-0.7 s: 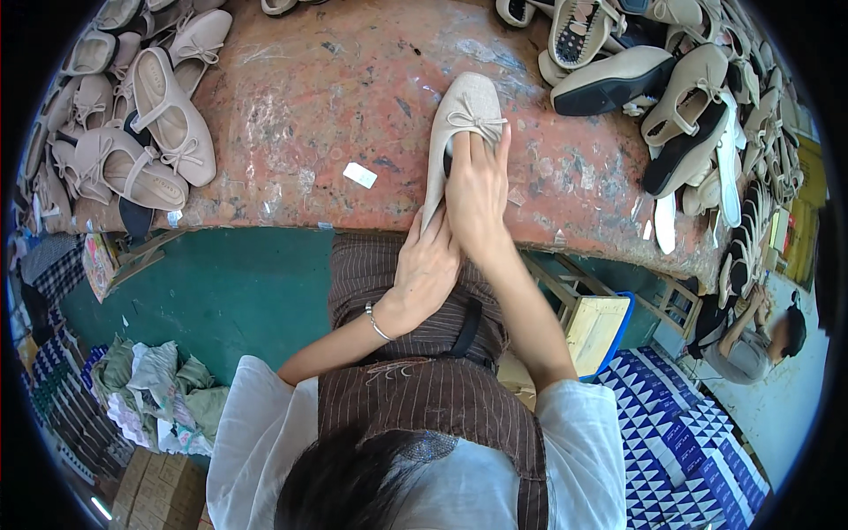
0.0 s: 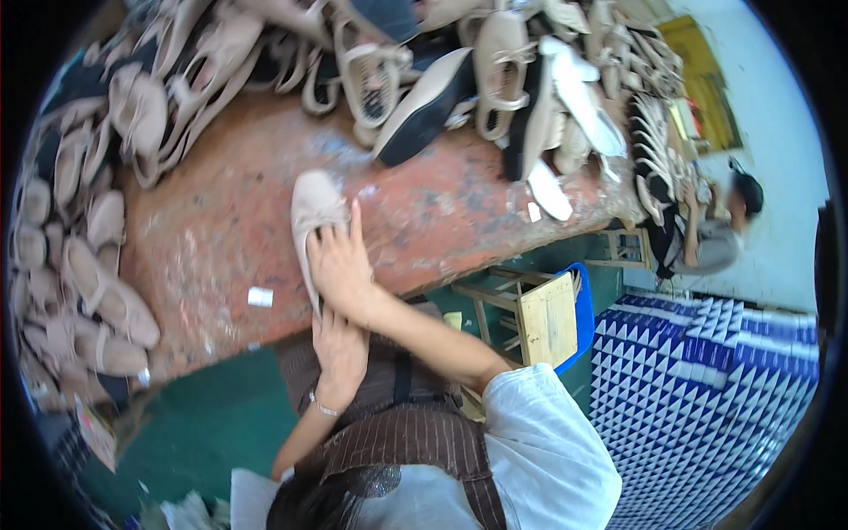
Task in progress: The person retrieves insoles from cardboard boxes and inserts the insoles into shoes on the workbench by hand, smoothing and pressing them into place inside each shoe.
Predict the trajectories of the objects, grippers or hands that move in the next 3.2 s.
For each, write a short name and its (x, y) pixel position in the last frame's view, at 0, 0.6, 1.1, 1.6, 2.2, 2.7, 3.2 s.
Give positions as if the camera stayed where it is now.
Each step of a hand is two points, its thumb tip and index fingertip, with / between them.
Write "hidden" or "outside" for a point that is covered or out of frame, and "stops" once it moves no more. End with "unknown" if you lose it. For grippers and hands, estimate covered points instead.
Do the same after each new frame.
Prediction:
beige flat shoe with bow: (319, 228) (84, 244) (27, 275) stops
beige flat shoe with strap and black sole: (530, 119) (530, 119) (532, 106) (355, 292) (311, 290) (301, 285) (304, 288)
beige insole with white underside: (586, 103) (586, 103) (600, 117) (498, 268) (371, 276) (342, 280) (342, 283)
left hand: (364, 321)/(354, 297) (139, 325)/(108, 308) (525, 188)/(509, 128) (286, 298)/(297, 287) (292, 312)/(250, 288) (291, 310)/(253, 289) (261, 292)/(259, 293)
right hand: (318, 250)/(316, 232) (522, 140)/(518, 122) (612, 123)/(640, 109) (516, 236)/(495, 226) (351, 307)/(333, 295) (309, 307)/(298, 305) (309, 321)/(274, 309)

